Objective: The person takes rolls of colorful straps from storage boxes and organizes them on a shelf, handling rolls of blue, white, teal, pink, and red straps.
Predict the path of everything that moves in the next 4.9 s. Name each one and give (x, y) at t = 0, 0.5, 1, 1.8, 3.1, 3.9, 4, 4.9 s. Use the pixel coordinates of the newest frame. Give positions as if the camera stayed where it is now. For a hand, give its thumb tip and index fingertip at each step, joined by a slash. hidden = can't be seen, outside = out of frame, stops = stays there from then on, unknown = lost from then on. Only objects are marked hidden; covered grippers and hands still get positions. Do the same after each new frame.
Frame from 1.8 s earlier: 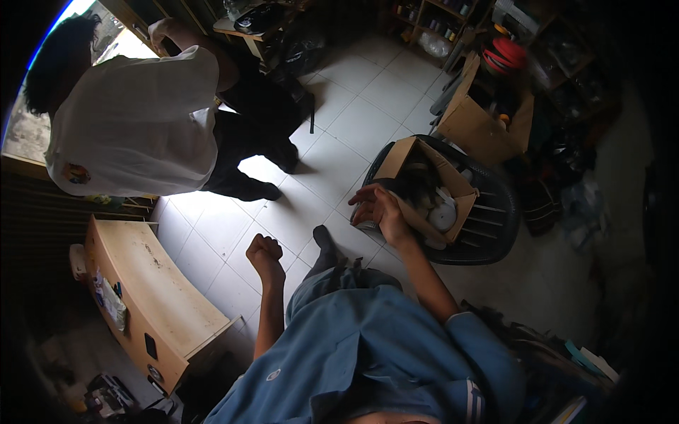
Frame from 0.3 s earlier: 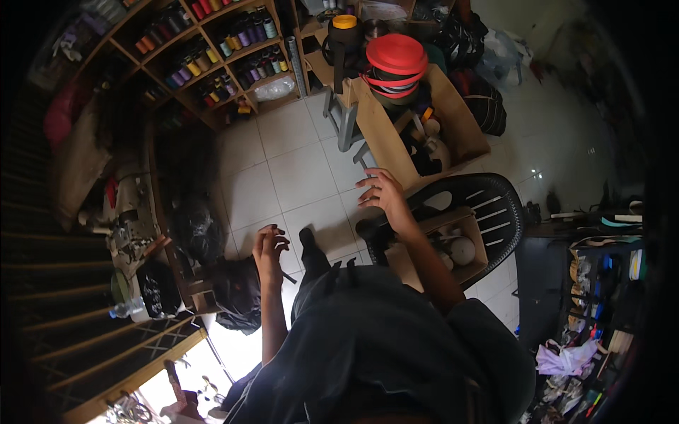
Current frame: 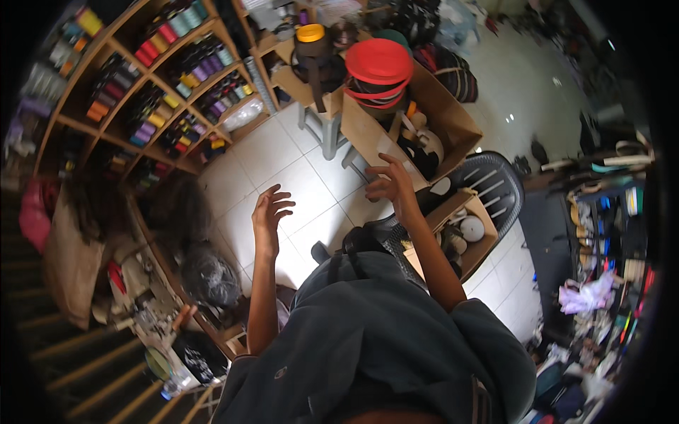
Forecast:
large red strap roll: (377, 69) (377, 69) (377, 69) (380, 64) outside (350, 47) (347, 50) (345, 7)
small red strap roll: (380, 56) (386, 55) (388, 63) (428, 93) (421, 146) (416, 150) stops
left hand: (267, 196)/(281, 187) (301, 112)/(308, 113) (338, 68)/(334, 72) (366, 55)/(362, 56) outside (337, 31)/(350, 27) (339, 34)/(357, 31) outside
right hand: (393, 165)/(381, 157) (372, 96)/(392, 72) (366, 84)/(370, 52) (424, 95)/(443, 108) (403, 149)/(432, 149) (415, 84)/(415, 89) (398, 37)/(390, 41) (398, 19)/(396, 17)

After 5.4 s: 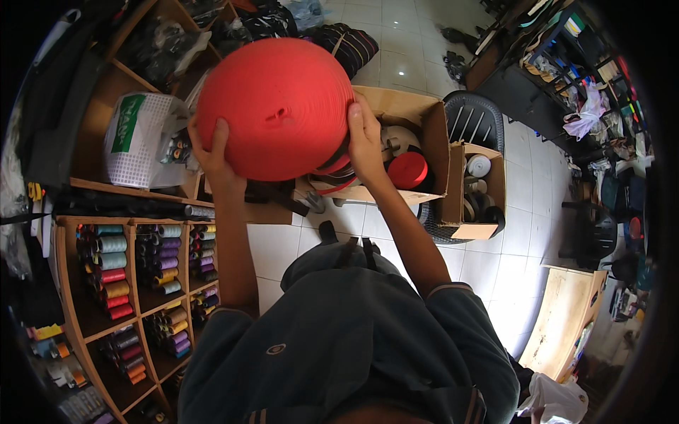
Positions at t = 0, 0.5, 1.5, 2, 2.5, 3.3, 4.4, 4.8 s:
large red strap roll: (275, 110) (289, 83) (345, 190) (335, 172) (342, 147) (399, 201) (461, 193) (495, 216)
left hand: (221, 120)/(208, 106) (262, 122)/(217, 106) (338, 168)/(331, 145) (276, 147)/(277, 136) (273, 153)/(274, 135) (405, 188)/(404, 138) (443, 154)/(438, 146) (482, 187)/(477, 176)
right hand: (349, 104)/(339, 88) (345, 125)/(346, 106) (385, 176)/(390, 151) (413, 150)/(399, 148) (397, 173)/(396, 158) (411, 211)/(417, 175) (494, 220)/(477, 210) (503, 243)/(506, 243)

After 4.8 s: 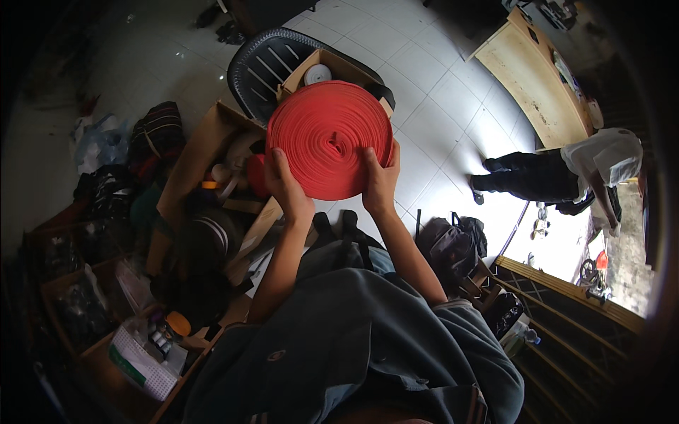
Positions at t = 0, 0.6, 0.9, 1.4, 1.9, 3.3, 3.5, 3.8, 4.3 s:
large red strap roll: (330, 140) (453, 126) (498, 127) (499, 87) (472, 19) outside hidden hidden hidden
left hand: (278, 150)/(275, 136) (442, 129)/(421, 98) (482, 104)/(474, 93) (491, 74)/(481, 67) (449, 2)/(450, 8) unknown
right hand: (368, 145)/(378, 132) (465, 145)/(483, 138) (509, 144)/(518, 135) (512, 99)/(514, 92) (487, 23)/(488, 20) unknown

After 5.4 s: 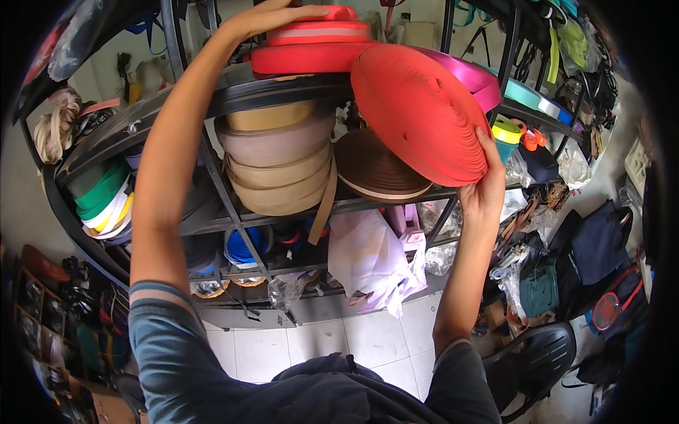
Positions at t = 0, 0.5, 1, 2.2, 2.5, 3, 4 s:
large red strap roll: (420, 114) (421, 131) (419, 143) (412, 148) (419, 94) (350, 24) (326, 38)
stack of small red strap rolls, one with a grey stripe: (317, 26) (325, 24) (374, 27) (349, 22) (305, 7) outside (339, 14)
left hand: (326, 21)/outside (323, 42)/(320, 9) (374, 43)/(352, 3) (327, 29)/outside (286, 12)/outside (263, 7)/outside (303, 19)/outside
right hand: (482, 133)/(474, 114) (477, 148)/(472, 127) (478, 160)/(470, 140) (472, 162)/(466, 139) (485, 106)/(472, 92) (391, 10)/(380, 10) (385, 33)/(380, 32)

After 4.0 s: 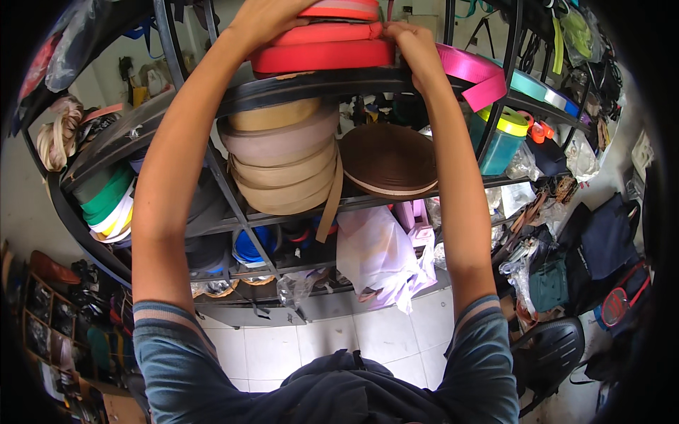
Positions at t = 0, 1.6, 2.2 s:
left hand: (302, 16)/outside (250, 243)/(252, 228) outside
right hand: (386, 27)/(381, 26) (391, 164)/(399, 129) (252, 396)/(251, 400)

